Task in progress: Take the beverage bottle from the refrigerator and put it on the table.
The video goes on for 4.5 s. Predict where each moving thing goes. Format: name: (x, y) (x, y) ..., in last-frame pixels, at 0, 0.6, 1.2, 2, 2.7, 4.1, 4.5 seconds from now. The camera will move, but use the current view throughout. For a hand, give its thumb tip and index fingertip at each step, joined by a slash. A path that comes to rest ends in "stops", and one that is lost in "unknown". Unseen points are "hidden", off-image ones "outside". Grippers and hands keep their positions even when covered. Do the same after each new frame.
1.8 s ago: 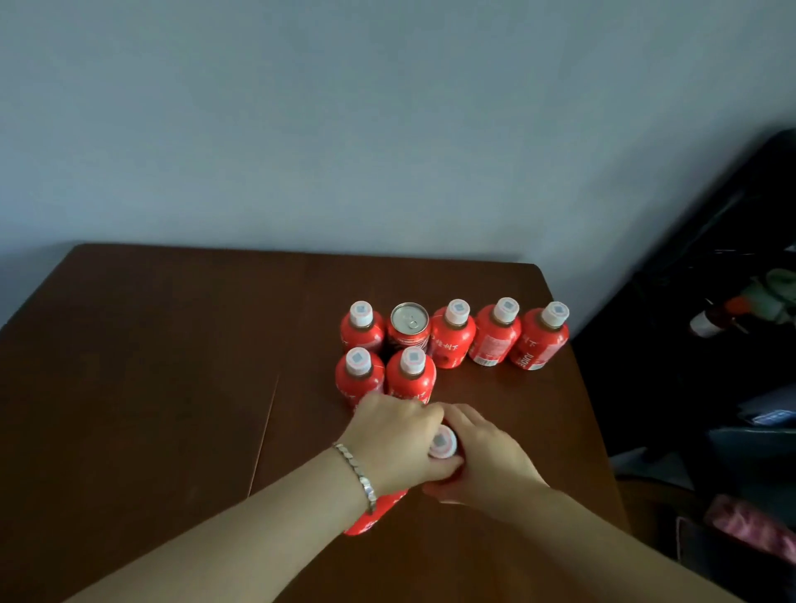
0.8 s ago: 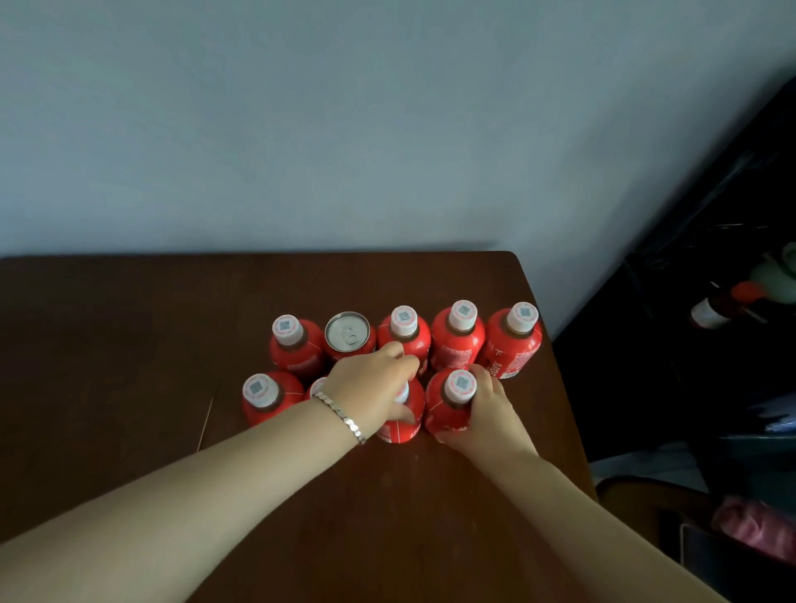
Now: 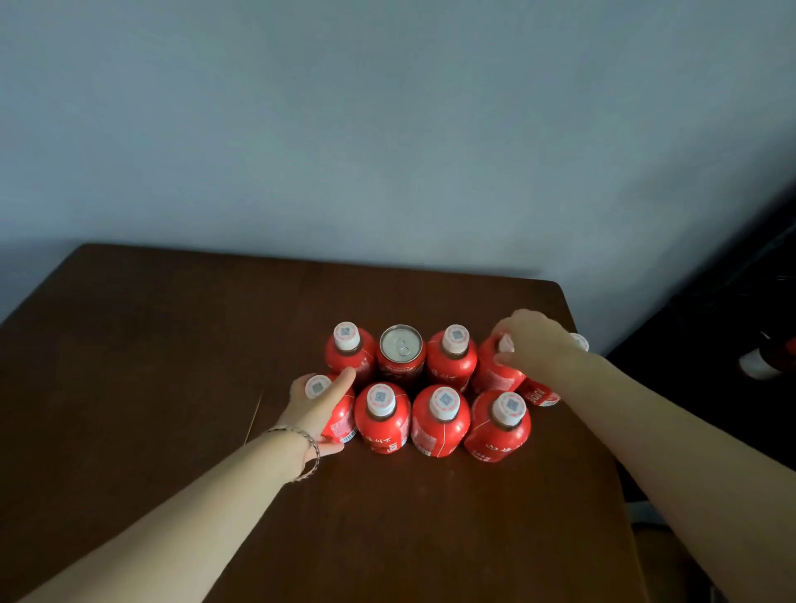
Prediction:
left hand: (352, 368)/(325, 375) (339, 362)/(322, 378) (417, 394)/(388, 336) (509, 406)/(530, 378) unknown
right hand: (494, 352)/(490, 335) (435, 346)/(433, 327) (553, 363)/(544, 337) (594, 410)/(586, 385) unknown

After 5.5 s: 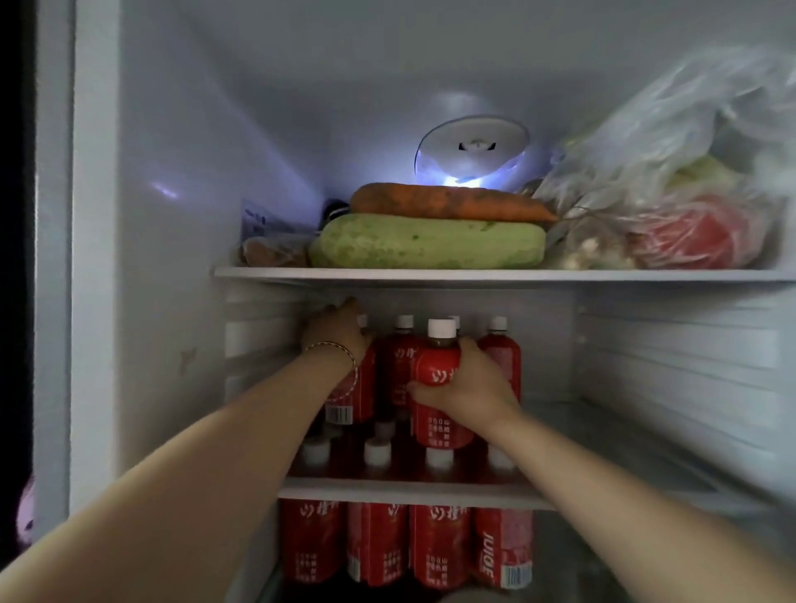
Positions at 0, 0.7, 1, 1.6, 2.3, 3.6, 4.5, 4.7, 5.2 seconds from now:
red juice bottle with white cap: (351, 379) (384, 427) (385, 429) (389, 424) (362, 434) hidden hidden hidden hidden
red juice bottle with white cap: (440, 388) (452, 378) (467, 380) (479, 403) (456, 418) hidden hidden hidden hidden
red juice bottle with white cap: (500, 361) (500, 361) (500, 361) (498, 377) (519, 393) hidden hidden hidden hidden
left hand: (371, 331)/(352, 309) (469, 402)/(438, 325) (471, 381)/(436, 339) (466, 399)/(427, 374) (465, 413)/(424, 372) unknown
right hand: (404, 387)/(438, 350) (421, 414)/(450, 318) (429, 424)/(461, 305) (475, 332)/(484, 304) (510, 423)/(540, 399) unknown

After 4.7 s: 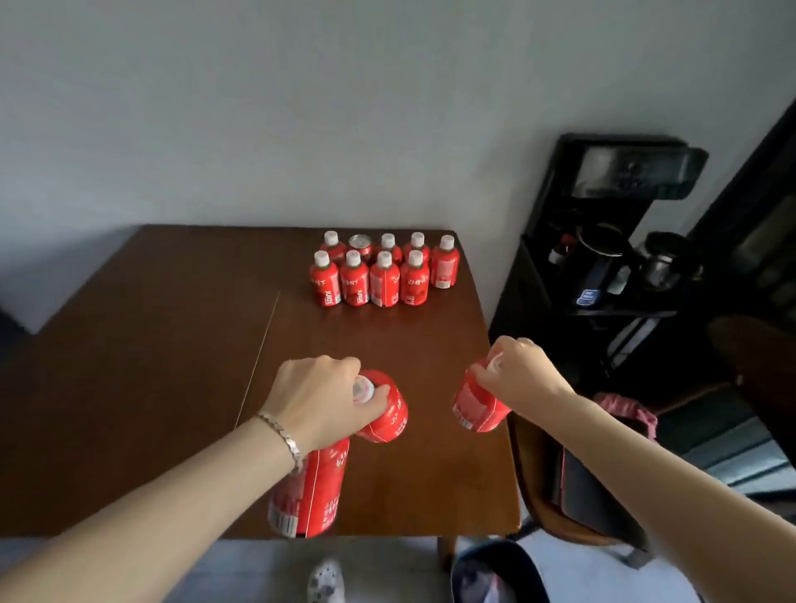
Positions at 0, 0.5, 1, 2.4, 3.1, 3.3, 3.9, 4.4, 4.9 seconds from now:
red juice bottle with white cap: (308, 482) (330, 299) (353, 280) (320, 283) (313, 274) (313, 274) hidden hidden hidden
red juice bottle with white cap: (379, 407) (377, 282) (389, 270) (353, 291) (349, 283) (349, 283) hidden hidden hidden
red juice bottle with white cap: (483, 398) (454, 312) (441, 282) (446, 284) (446, 284) (446, 284) hidden hidden hidden
left hand: (391, 384)/(353, 383) (387, 285)/(363, 283) (399, 278)/(384, 279) (334, 302)/(321, 290) (329, 310)/(317, 320) (346, 291)/(340, 296) outside unknown
right hand: (469, 360)/(485, 355) (455, 285)/(468, 291) (446, 250)/(450, 265) (333, 308)/(366, 291) (358, 322)/(371, 323) (382, 313)/(387, 319) outside unknown

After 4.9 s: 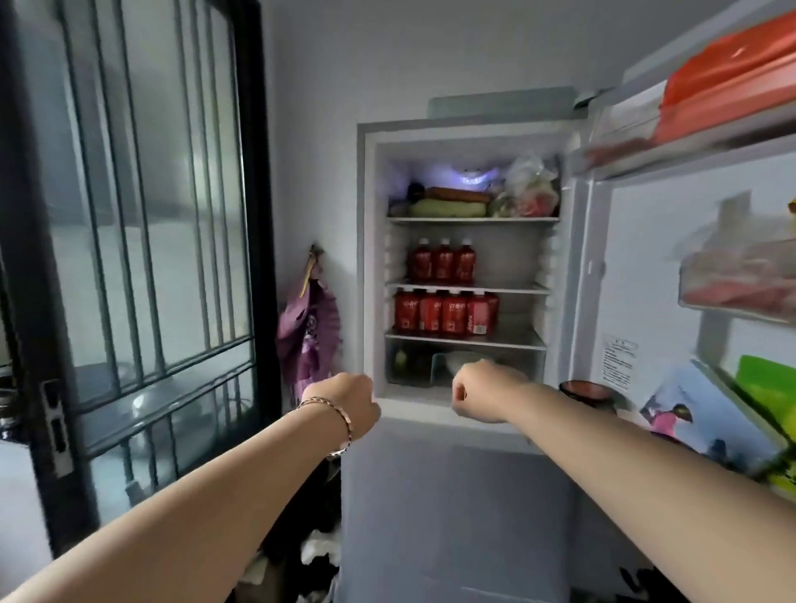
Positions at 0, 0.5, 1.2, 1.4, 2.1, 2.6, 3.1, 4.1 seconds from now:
red juice bottle with white cap: (465, 262) (465, 262) (463, 264) (459, 262) (417, 262) stops
left hand: (368, 398)/(359, 402) (418, 305)/(415, 313) (439, 265)/(437, 265) (446, 252)/(438, 242) (419, 245)/(409, 240) stops
right hand: (463, 401)/(465, 416) (468, 311)/(469, 316) (450, 265)/(471, 253) (446, 268)/(459, 253) (434, 248)/(439, 229) (413, 246)/(415, 234) stops

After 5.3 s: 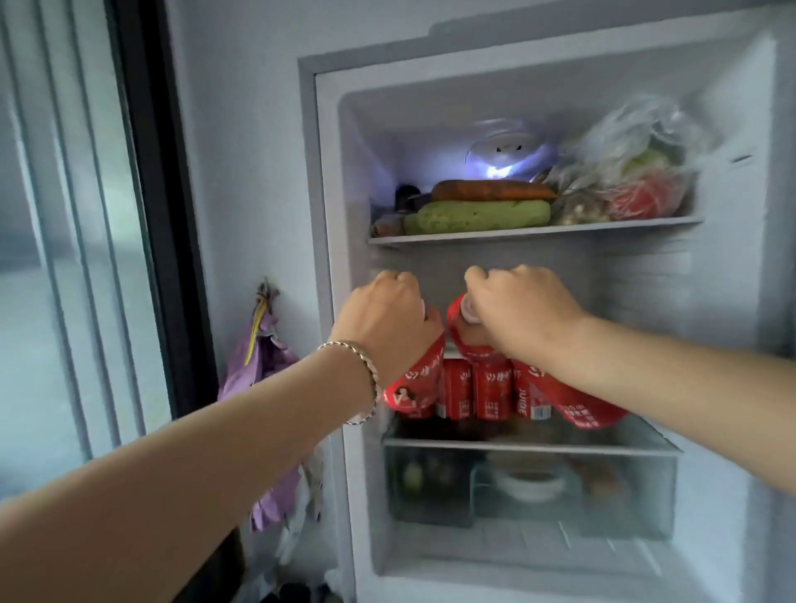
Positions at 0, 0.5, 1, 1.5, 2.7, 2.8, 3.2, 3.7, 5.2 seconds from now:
red juice bottle with white cap: (415, 373) outside hidden hidden hidden hidden hidden hidden hidden
red juice bottle with white cap: (575, 394) outside hidden hidden hidden hidden hidden hidden hidden
red juice bottle with white cap: (470, 327) outside hidden hidden hidden hidden hidden hidden hidden
left hand: (433, 301)/(415, 302) outside unknown
right hand: (471, 294)/(473, 287) outside unknown

